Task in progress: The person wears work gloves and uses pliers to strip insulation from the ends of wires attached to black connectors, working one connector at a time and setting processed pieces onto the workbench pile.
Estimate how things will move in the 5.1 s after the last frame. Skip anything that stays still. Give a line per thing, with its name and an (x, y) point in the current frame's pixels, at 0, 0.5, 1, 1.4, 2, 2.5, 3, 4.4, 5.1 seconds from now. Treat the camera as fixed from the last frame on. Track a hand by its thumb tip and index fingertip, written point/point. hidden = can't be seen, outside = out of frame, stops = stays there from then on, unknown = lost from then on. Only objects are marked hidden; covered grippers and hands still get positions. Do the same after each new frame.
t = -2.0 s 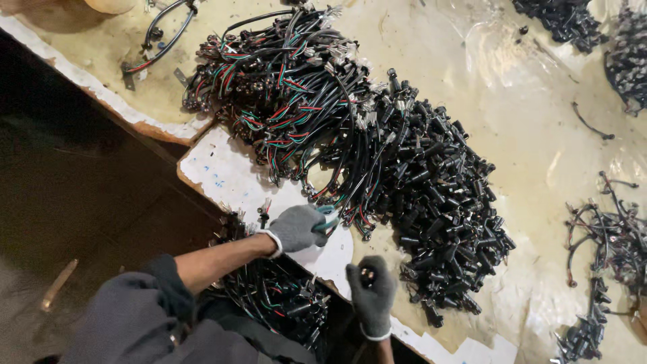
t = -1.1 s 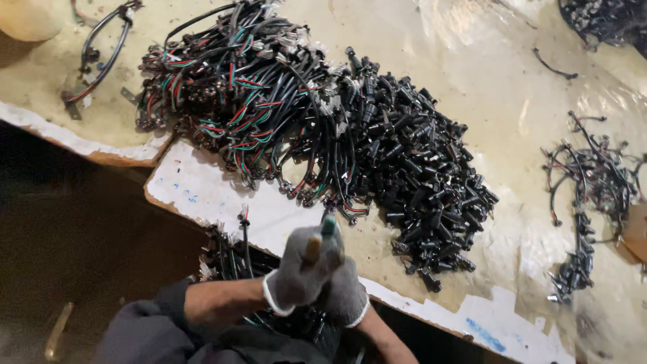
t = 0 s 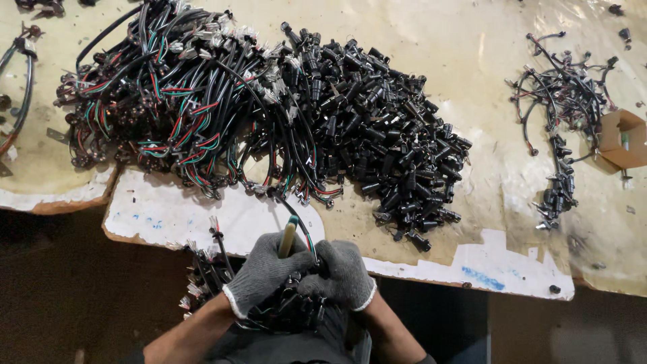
teal-handled pliers: (289, 237) (283, 212) (312, 271) (289, 189) (283, 221) (284, 225) (298, 229) (276, 192) (282, 215)
black cable with colored wires: (295, 214) (306, 215) (254, 243) hidden hidden hidden hidden hidden hidden
black barrel connector: hidden hidden hidden hidden (383, 176) (356, 217) (317, 243) (293, 281) hidden
black cable with colored wires: hidden hidden hidden (294, 156) (289, 185) (293, 186) (308, 193) (259, 273) hidden
left hand: (312, 257)/(304, 262) (298, 227)/(292, 235) (326, 281)/(315, 277) (296, 193)/(283, 194) (292, 236)/(285, 229) (284, 231)/(289, 225) (307, 241)/(313, 226) (288, 207)/(274, 200) (289, 233)/(282, 222)
right hand: (297, 293)/(318, 261) (298, 265)/(310, 257) (292, 308)/(285, 284) (313, 234)/(320, 218) (366, 173)/(381, 163) (346, 219)/(344, 212) (295, 259)/(302, 233) (296, 286)/(301, 262) (338, 185)/(352, 171)

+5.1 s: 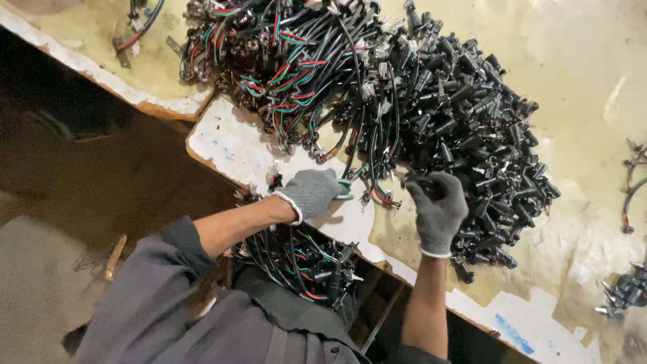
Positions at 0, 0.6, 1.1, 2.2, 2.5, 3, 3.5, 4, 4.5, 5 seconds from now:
teal-handled pliers: (342, 190) (353, 163) (337, 174) (335, 198) (345, 199) (340, 152) (347, 202) (357, 216) (378, 271) (328, 159)
black barrel connector: (431, 188) (391, 240) (373, 237) hidden hidden hidden hidden hidden hidden hidden
black cable with colored wires: (354, 147) (376, 147) (374, 193) hidden hidden hidden hidden hidden hidden hidden
black barrel connector: hidden hidden hidden hidden (439, 187) (393, 217) (372, 242) (368, 246) (373, 245) (378, 245)
black cable with colored wires: hidden hidden hidden (354, 177) (358, 167) (381, 133) (375, 182) (379, 200) (353, 198) (354, 203)
left hand: (342, 210)/(340, 197) (366, 200)/(382, 180) (357, 207)/(368, 207) (345, 210)/(341, 205) (343, 206)/(347, 201) (359, 173)/(368, 160) (369, 229)/(379, 207) (371, 234)/(384, 219) (383, 267)/(385, 267) (339, 168)/(328, 162)
right hand: (411, 183)/(431, 174) (384, 229)/(383, 229) (351, 239)/(361, 223) (429, 201)/(430, 195) (428, 200)/(432, 193) (397, 219)/(395, 214) (354, 248)/(374, 230) (351, 243)/(361, 231) (347, 244)/(353, 234) (364, 261)/(362, 243)

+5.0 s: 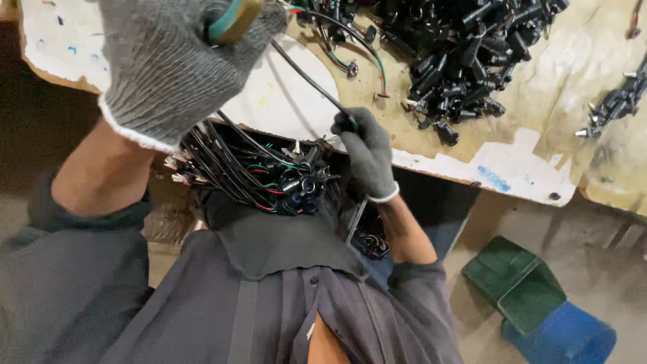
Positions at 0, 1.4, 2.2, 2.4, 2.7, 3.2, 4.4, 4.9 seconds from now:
teal-handled pliers: (233, 20) (234, 68) (247, 60) (245, 63) (260, 79) (282, 92) (266, 89) (305, 104)
black barrel connector: (346, 123) (286, 137) (286, 137) (286, 137) (286, 137) hidden hidden hidden
black cable with colored wires: (305, 78) (243, 175) (243, 175) hidden hidden hidden hidden hidden
black barrel connector: hidden hidden (352, 40) (356, 13) (392, 19) (344, 114) (346, 128) (347, 127)
black cable with colored wires: hidden outside (274, 12) (274, 8) (286, 19) (291, 41) (278, 31) (276, 27)
left hand: (255, 34)/(235, 26) (254, 86)/(245, 71) (254, 79)/(253, 60) (261, 89)/(251, 65) (279, 105)/(266, 77) (289, 115)/(284, 82) (281, 110)/(279, 101) (302, 120)/(297, 108)

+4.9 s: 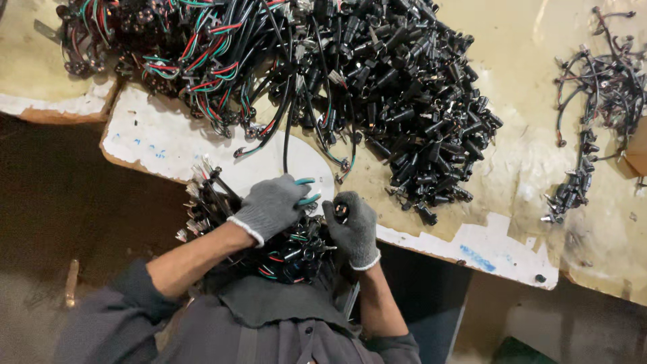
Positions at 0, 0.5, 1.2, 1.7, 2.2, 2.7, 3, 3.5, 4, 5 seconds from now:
teal-handled pliers: (306, 192) (289, 180) (263, 163) (293, 188) (299, 192) (284, 186) (261, 286) (260, 148) (275, 160) (286, 167)
black barrel connector: (341, 211) (341, 216) (329, 216) (328, 221) (330, 226) (319, 225) (313, 225) (302, 224) hidden hidden
black cable with colored wires: (287, 136) (279, 133) (313, 126) (327, 153) (326, 157) (319, 166) (309, 179) (252, 235) hidden hidden
black barrel connector: hidden hidden hidden hidden hidden hidden hidden hidden (386, 140) (341, 216)
black cable with colored wires: hidden hidden hidden hidden hidden hidden hidden (283, 118) (292, 121) (326, 156)
left hand: (303, 205)/(299, 195) (287, 195)/(286, 189) (293, 183)/(296, 178) (319, 216)/(327, 208) (322, 220)/(328, 213) (302, 195)/(307, 216) (311, 292)/(305, 290) (276, 169)/(262, 160) (278, 167)/(278, 163) (304, 197)/(311, 181)
right hand: (324, 203)/(338, 202) (322, 211)/(337, 204) (311, 215)/(325, 206) (304, 241)/(314, 197) (306, 238)/(311, 194) (300, 230)/(308, 218) (304, 252)/(307, 238) (296, 294)/(300, 255) (375, 152)/(377, 144) (310, 223)/(331, 200)

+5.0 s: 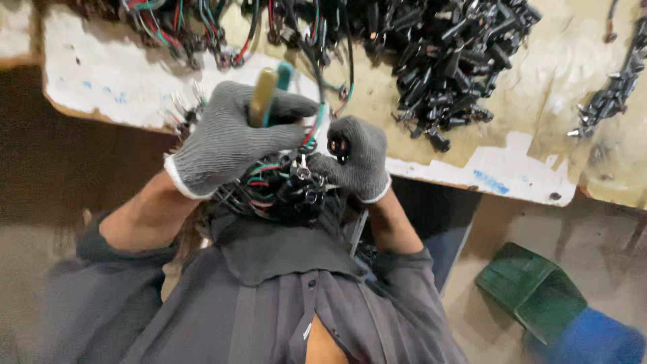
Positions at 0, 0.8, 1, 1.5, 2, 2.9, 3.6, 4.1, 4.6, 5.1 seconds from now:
teal-handled pliers: (268, 95) (311, 280) (299, 227) (257, 249) (330, 309) (279, 101) (282, 94) (306, 113) (243, 105) (371, 64)
black barrel connector: (341, 148) (339, 169) (338, 174) (337, 188) hidden hidden hidden hidden hidden hidden
black cable with colored wires: (315, 76) (289, 127) (262, 113) (311, 126) (261, 129) hidden hidden hidden hidden hidden
black barrel connector: hidden hidden hidden hidden hidden (408, 94) (350, 138) (334, 155) (301, 165) (296, 156)
black cable with colored wires: hidden hidden hidden hidden hidden (324, 74) (318, 73) (319, 89) (308, 113) (251, 160)
left hand: (295, 130)/(301, 110) (324, 254)/(331, 247) (335, 253)/(343, 239) (326, 271)/(340, 235) (327, 275)/(345, 262) (284, 114)/(287, 110) (267, 112)/(267, 103) (321, 153)/(313, 149) (298, 145)/(301, 141) (384, 88)/(361, 84)
right hand: (307, 159)/(328, 130) (290, 191)/(285, 173) (301, 182)/(307, 167) (309, 208)/(314, 176) (296, 210)/(296, 188) (402, 93)/(414, 88) (328, 139)/(344, 125) (306, 172)/(325, 141) (293, 175)/(302, 157) (287, 218)/(289, 183)

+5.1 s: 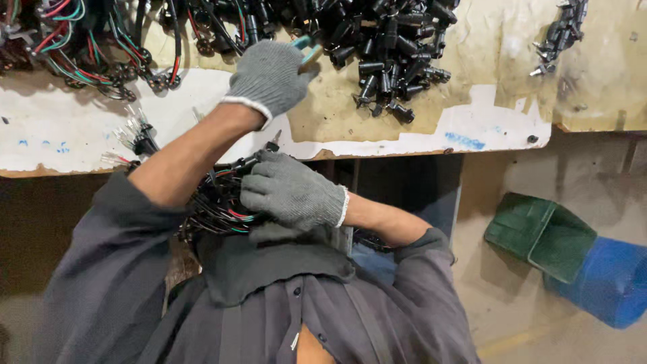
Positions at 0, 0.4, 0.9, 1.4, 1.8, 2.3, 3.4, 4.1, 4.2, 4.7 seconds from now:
teal-handled pliers: (306, 51) (223, 98) (211, 92) (218, 121) (88, 135) (190, 82) (201, 85) (222, 62) (208, 59) (239, 121)
black barrel connector: hidden (342, 39) (360, 66) (268, 150) (263, 161) hidden hidden hidden hidden hidden
black cable with colored wires: hidden (199, 47) (210, 57) (260, 94) (262, 100) hidden hidden hidden hidden hidden
black barrel connector: hidden hidden hidden hidden hidden hidden (261, 38) (290, 99) (292, 105) (282, 146)
black cable with colored wires: hidden hidden hidden hidden hidden hidden (195, 35) outside outside (243, 88)
left hand: (325, 72)/(303, 73) (247, 121)/(235, 111) (213, 113)/(218, 100) (248, 145)/(251, 122) (178, 153)/(177, 133) (234, 97)/(230, 86) (220, 99)/(207, 95) (237, 76)/(222, 68) (224, 68)/(218, 53) (265, 143)/(268, 120)
right hand: (260, 225)/(252, 191) (332, 57)/(329, 45) (338, 72)/(350, 52) (250, 171)/(253, 129) (247, 175)/(258, 157) (268, 227)/(254, 190) (252, 44)/(265, 29) (271, 93)/(283, 90) (270, 105)/(286, 101) (266, 184)/(256, 123)

